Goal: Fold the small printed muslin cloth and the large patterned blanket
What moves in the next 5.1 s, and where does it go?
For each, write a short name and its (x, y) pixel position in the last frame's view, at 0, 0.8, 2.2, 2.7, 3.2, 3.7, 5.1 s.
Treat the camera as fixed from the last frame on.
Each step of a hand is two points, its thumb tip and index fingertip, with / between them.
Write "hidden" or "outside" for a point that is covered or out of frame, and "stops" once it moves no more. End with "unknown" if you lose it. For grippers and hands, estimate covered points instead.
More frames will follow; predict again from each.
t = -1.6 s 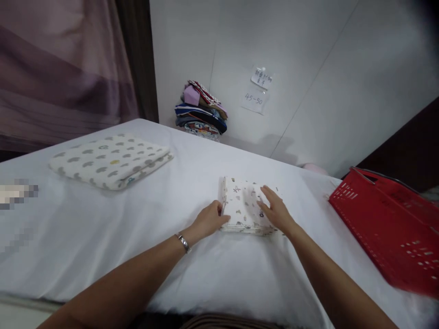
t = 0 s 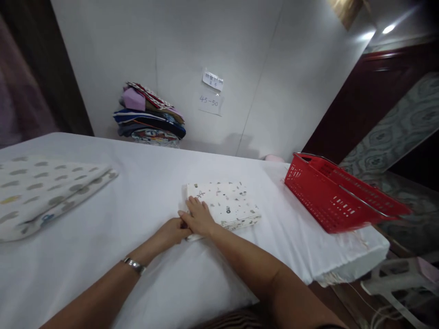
left hand: (195, 232)/(190, 235) (211, 225)/(208, 211) (209, 224)/(207, 212) (209, 224)/(207, 212) (208, 225)/(206, 213) (211, 228)/(213, 222) (214, 230)/(213, 234)
right hand: (179, 213)/(184, 202) (246, 202)/(247, 195) (256, 220)/(261, 221) (259, 205)/(260, 214) (253, 215)/(255, 210) (246, 219)/(240, 216) (240, 225)/(235, 222)

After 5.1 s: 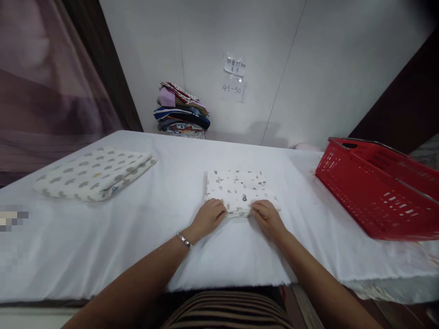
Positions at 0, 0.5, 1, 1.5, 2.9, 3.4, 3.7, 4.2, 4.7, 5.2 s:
left hand: (227, 212)/(226, 216) (226, 205)/(225, 208) (228, 201)/(224, 192) (225, 189)/(217, 179) (209, 191)/(203, 185) (222, 211)/(217, 203) (220, 210)/(223, 211) (231, 221)/(230, 224) (230, 222)/(230, 225) (219, 211)/(223, 213)
right hand: (254, 211)/(249, 208) (247, 218)/(237, 210) (245, 205)/(240, 198) (249, 183)/(252, 176) (266, 195)/(271, 189) unknown

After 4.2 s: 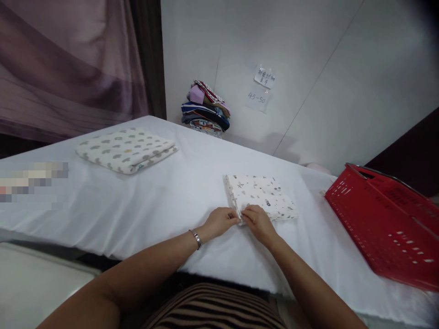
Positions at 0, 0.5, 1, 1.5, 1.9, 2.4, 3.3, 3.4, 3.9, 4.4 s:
left hand: (240, 219)/(237, 222) (238, 220)/(237, 223) (229, 208)/(232, 210) (225, 181)/(228, 177) (225, 179)/(229, 176) (230, 175)/(233, 171) (249, 206)/(252, 200) (249, 207)/(252, 199) (252, 210)/(254, 202) (258, 213)/(256, 215)
right hand: (243, 215)/(240, 215) (245, 221)/(240, 217) (244, 224)/(240, 216) (245, 224)/(240, 215) (243, 225)/(239, 218) (243, 225)/(239, 217) (253, 221)/(246, 218) (266, 212)/(259, 208) (286, 205)/(281, 202) (283, 211)/(277, 209)

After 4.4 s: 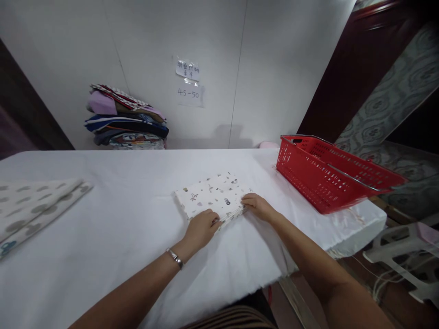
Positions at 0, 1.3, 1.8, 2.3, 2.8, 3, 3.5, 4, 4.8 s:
left hand: (219, 222)/(219, 223) (221, 217)/(222, 207) (221, 221)/(222, 209) (201, 195)/(192, 187) (202, 197)/(193, 188) (202, 196)/(193, 187) (202, 195)/(193, 186) (195, 209)/(180, 199) (186, 213)/(177, 201)
right hand: (244, 205)/(239, 205) (245, 207)/(240, 205) (215, 191)/(217, 182) (216, 192)/(217, 184) (219, 181)/(223, 174) (220, 182)/(223, 173) (243, 193)/(246, 183) (251, 190)/(250, 194) (249, 212)/(253, 202)

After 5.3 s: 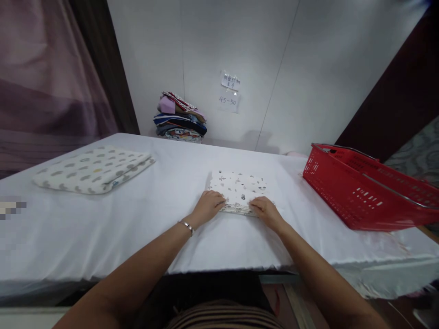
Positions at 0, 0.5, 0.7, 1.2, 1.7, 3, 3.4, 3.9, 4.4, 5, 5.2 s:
left hand: (225, 204)/(227, 204) (224, 202)/(225, 207) (224, 204)/(224, 208) (220, 203)/(221, 208) (220, 204)/(220, 209) (219, 205)/(217, 211) (218, 207)/(216, 214) (219, 206)/(217, 212) (214, 200)/(217, 201) (212, 194)/(205, 189) (216, 198)/(208, 191)
right hand: (252, 206)/(248, 207) (252, 207)/(248, 207) (251, 209)/(247, 208) (251, 208)/(247, 207) (251, 209)/(247, 209) (212, 180)/(212, 175) (210, 180)/(213, 173) (206, 179)/(211, 171) (246, 176)/(250, 172) (263, 193)/(268, 193) (266, 193)/(269, 189)

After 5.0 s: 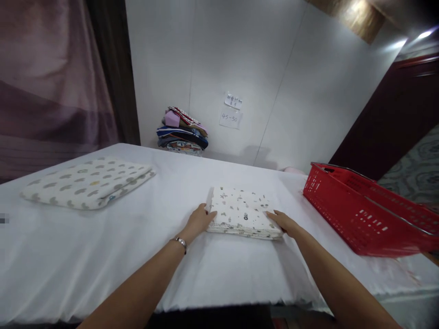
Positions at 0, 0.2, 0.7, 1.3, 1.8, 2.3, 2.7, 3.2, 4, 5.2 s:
small white printed muslin cloth: (243, 211) (243, 212) (253, 213) (250, 215) (227, 200) (227, 196) stops
left hand: (214, 212)/(207, 206) (218, 216)/(210, 208) (220, 205)/(216, 200) (221, 203)/(218, 200) (198, 199)/(194, 193) (206, 202)/(207, 198) (206, 208)/(211, 207) (208, 209)/(211, 208) stops
right hand: (267, 212)/(271, 211) (269, 212)/(271, 207) (276, 208)/(280, 205) (272, 205)/(276, 203) (243, 186)/(244, 179) (226, 216)/(224, 217) (226, 216)/(223, 218) (224, 221)/(223, 219) stops

